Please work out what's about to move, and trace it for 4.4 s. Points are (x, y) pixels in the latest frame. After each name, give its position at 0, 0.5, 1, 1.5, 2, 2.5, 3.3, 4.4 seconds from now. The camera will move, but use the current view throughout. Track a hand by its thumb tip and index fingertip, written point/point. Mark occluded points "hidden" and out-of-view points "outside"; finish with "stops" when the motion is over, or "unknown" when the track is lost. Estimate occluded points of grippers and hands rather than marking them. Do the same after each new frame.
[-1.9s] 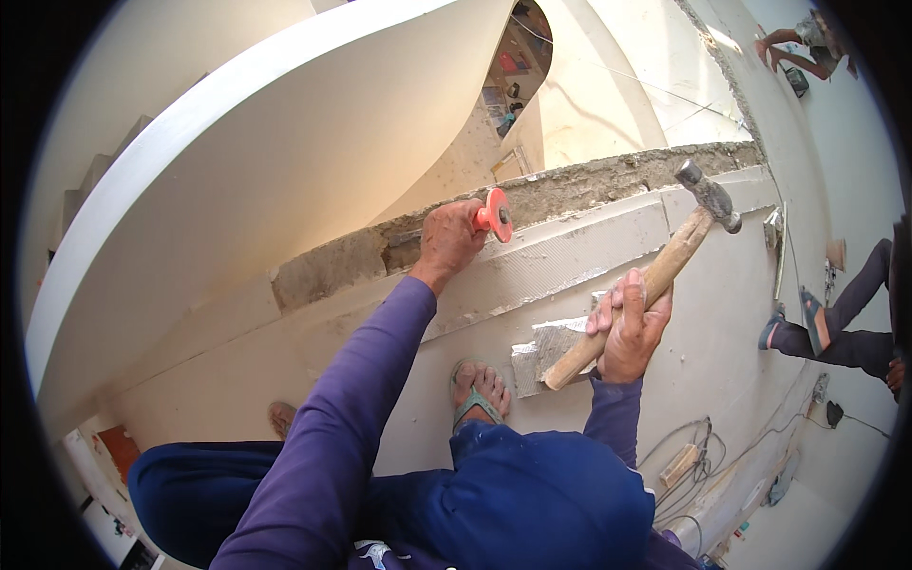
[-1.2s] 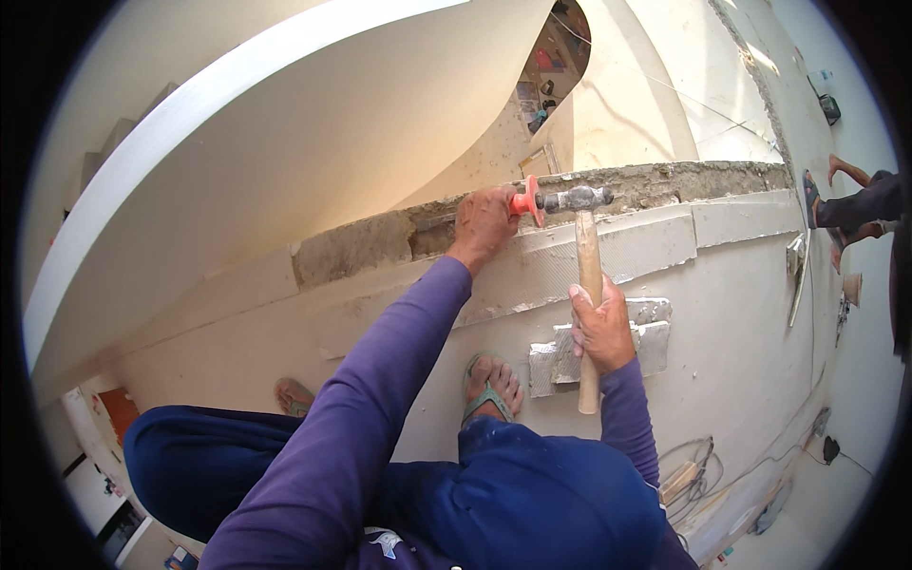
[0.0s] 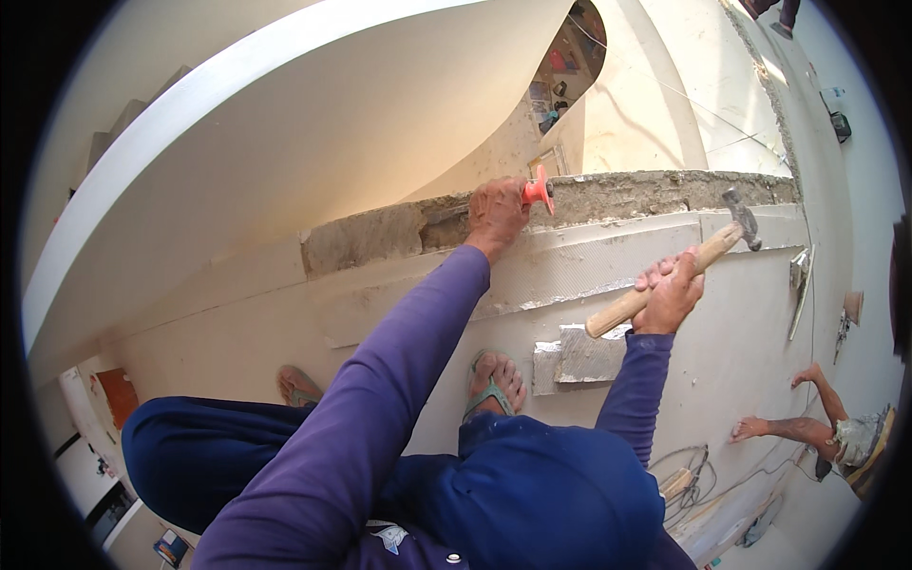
wooden-handled ball-peen hammer: (684, 268) (626, 260) (590, 272) (617, 261) (636, 264) (589, 275) (698, 364) (681, 358)
right hand: (667, 243)/(656, 254) (608, 260)/(607, 268) (593, 262)/(598, 273) (606, 255)/(611, 267) (616, 250)/(615, 263) (578, 275)/(587, 284) (682, 357)/(683, 360) (516, 176)/(535, 179)

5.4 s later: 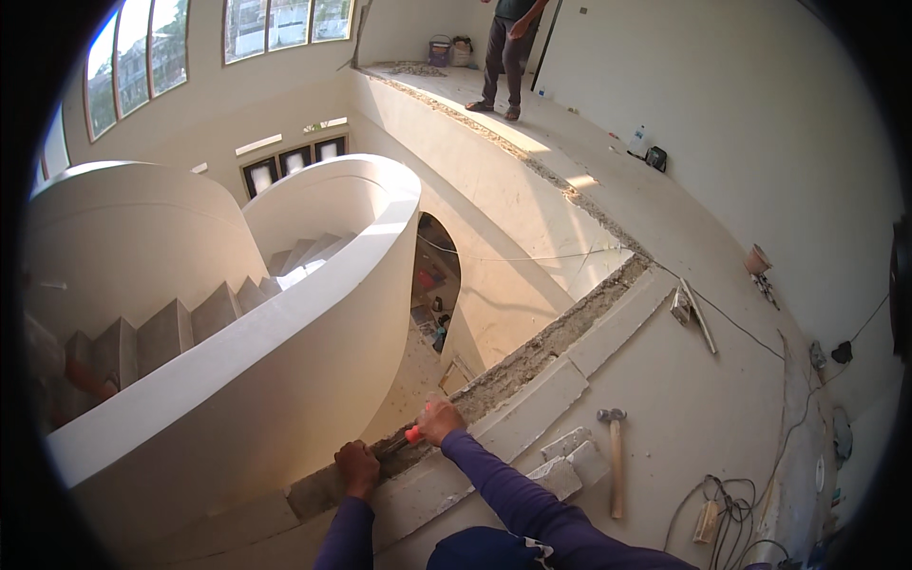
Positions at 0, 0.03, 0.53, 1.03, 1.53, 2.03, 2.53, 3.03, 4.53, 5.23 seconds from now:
right hand: (420, 411)/(429, 404) (418, 412)/(427, 405) (425, 412)/(434, 404) (416, 414)/(424, 403) (434, 411)/(441, 409) (424, 435)/(440, 410) (425, 437)/(442, 414) (419, 441)/(433, 415) (419, 454)/(436, 430) (414, 456)/(432, 432)

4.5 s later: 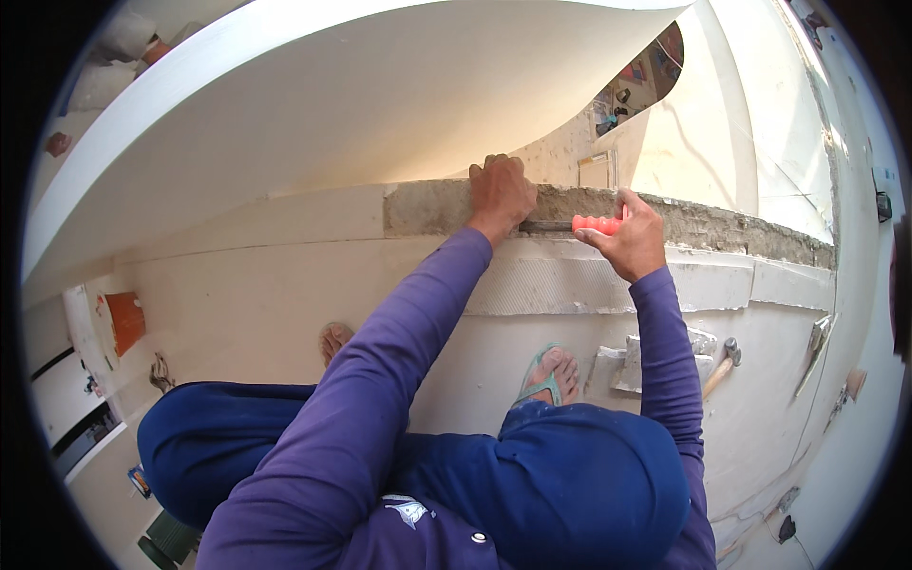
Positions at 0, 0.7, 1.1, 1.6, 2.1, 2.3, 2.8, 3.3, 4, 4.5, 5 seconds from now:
chisel with orange hand guard: (576, 225) (568, 221) (555, 215) (554, 206) (567, 228) (568, 227) (566, 226) (565, 227) (549, 220) (474, 214) (441, 193)
rectangular broken tile piece with mortar: (436, 207) (436, 207) (436, 207) (433, 204) (422, 217) (420, 222) (455, 305) (436, 346) (463, 356) (449, 346) (449, 346)
left hand: (526, 183)/(514, 180) (526, 172)/(515, 179) (528, 169)/(518, 177) (528, 165)/(516, 179) (524, 185)/(513, 192) (525, 192)/(508, 202) (578, 303)/(550, 308) (526, 354)/(507, 350) (500, 331)/(497, 324) (329, 211)/(319, 208) (389, 201)/(380, 183)
right hand: (582, 232)/(620, 221) (573, 230)/(612, 220) (562, 225)/(601, 215) (556, 210)/(596, 196) (573, 232)/(613, 230) (576, 231)/(614, 230) (576, 231)/(613, 229) (575, 229)/(611, 228) (565, 224)/(597, 216) (497, 221)/(524, 189) (465, 190)/(446, 142)

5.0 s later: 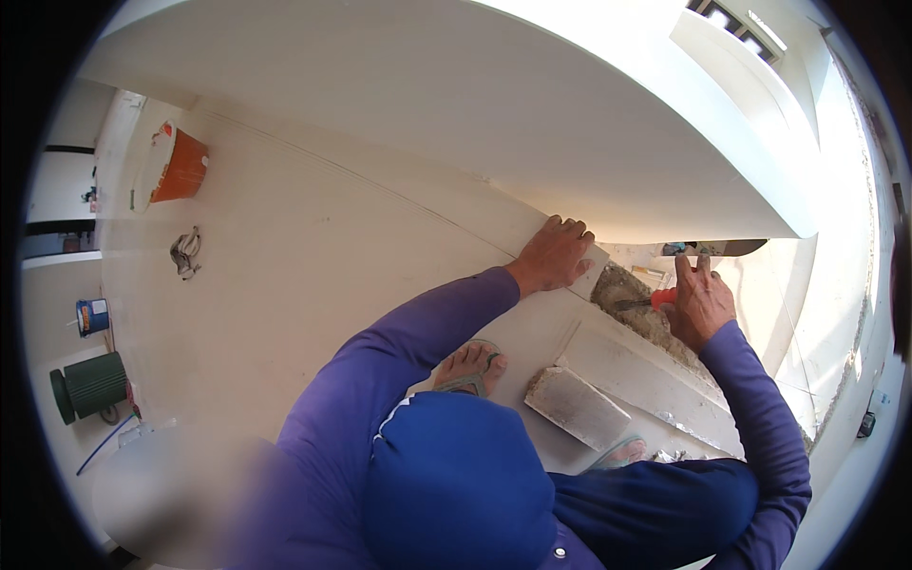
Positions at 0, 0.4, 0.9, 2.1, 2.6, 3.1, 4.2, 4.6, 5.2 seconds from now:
chisel with orange hand guard: (656, 299) (648, 293) (647, 287) (659, 298) (651, 305) (654, 319) (651, 320) (654, 323) (670, 325)
left hand: (590, 266)/(585, 243) (468, 197)/(454, 182) (409, 164)/(380, 147) (570, 288)/(580, 256) (514, 260)/(524, 239) (481, 248)/(483, 217) (403, 192)/(382, 161) (399, 197)/(384, 163) (391, 193)/(380, 161)
right hand: (673, 309)/(685, 270) (669, 298)/(672, 256) (667, 291)/(672, 250) (678, 306)/(693, 271) (668, 329)/(689, 296) (665, 351)/(691, 318) (657, 350)/(684, 318) (654, 352)/(682, 327) (695, 317)/(702, 315)

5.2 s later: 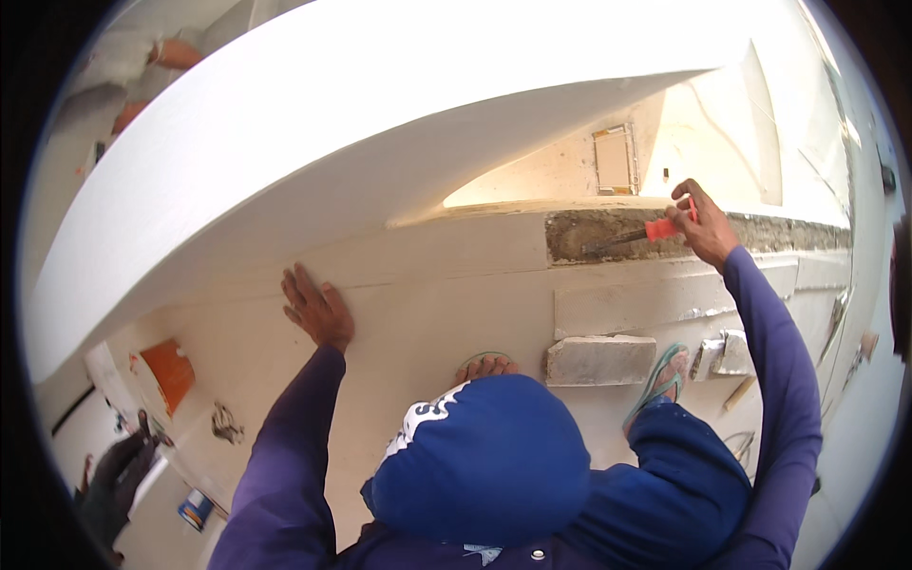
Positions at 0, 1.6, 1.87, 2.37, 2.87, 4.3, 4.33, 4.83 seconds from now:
wooden-handled ball-peen hammer: (740, 392) (740, 392) (740, 392) (740, 392) (770, 372) (759, 353) (755, 349) (766, 342)
chisel with orange hand guard: (648, 231) (614, 227) (617, 233) (620, 230) (614, 209) stops
left hand: (326, 285)/(296, 267) (502, 227)/(493, 205) (545, 214)/(542, 189) (620, 236)/(611, 226) (626, 220)/(611, 220) (636, 229)/(619, 221) stops
right hand: (671, 211)/(677, 200) (645, 196)/(638, 190) (641, 200)/(644, 185) (660, 231)/(677, 196) (746, 393)/(751, 396) (745, 316)/(734, 302) (729, 312)/(721, 292) (754, 291)/(731, 279)

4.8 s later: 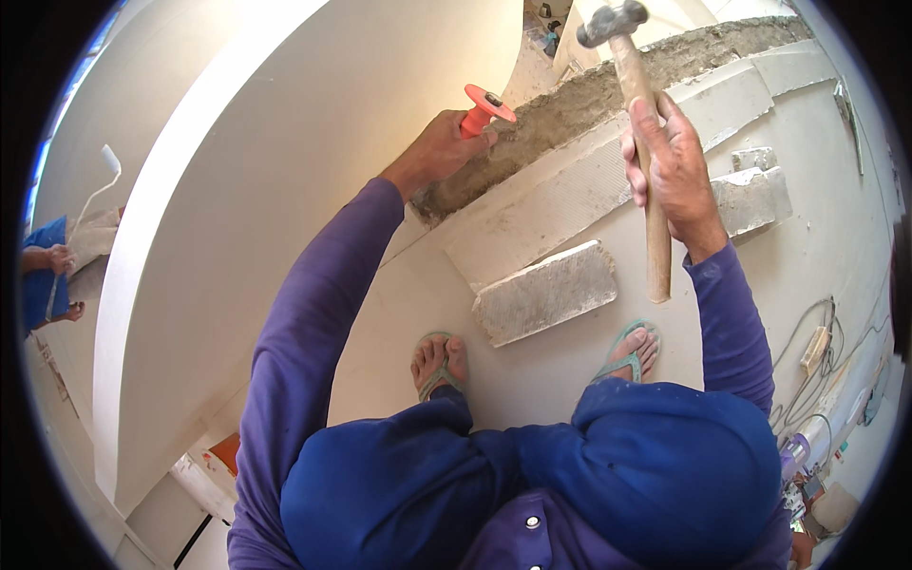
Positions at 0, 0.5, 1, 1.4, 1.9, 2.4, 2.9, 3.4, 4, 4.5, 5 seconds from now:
wooden-handled ball-peen hammer: (648, 135) (619, 135) (630, 124) (628, 126) (586, 157) (598, 148) (610, 149) (624, 163) (609, 177) (541, 222) (570, 323)
chisel with orange hand guard: (465, 133) (463, 132) (472, 132) (472, 134) (465, 137) (458, 133) (474, 138) (457, 152) (491, 209) (358, 359) (317, 374)
left hand: (498, 137)/(481, 144) (495, 135)/(479, 139) (502, 139)/(483, 145) (501, 143)/(486, 148) (498, 142)/(479, 148) (491, 139)/(471, 146) (498, 137)/(483, 148) (480, 151)/(475, 156) (520, 214)/(501, 202) (376, 361)/(369, 353) (330, 375)/(325, 373)
right hand: (638, 100)/(621, 115) (605, 67)/(589, 94) (614, 78)/(604, 102) (626, 69)/(612, 92) (564, 102)/(567, 128) (564, 114)/(576, 136) (577, 122)/(591, 148) (592, 135)/(607, 162) (570, 157)/(578, 166) (516, 254)/(524, 232) (567, 349)/(574, 329)

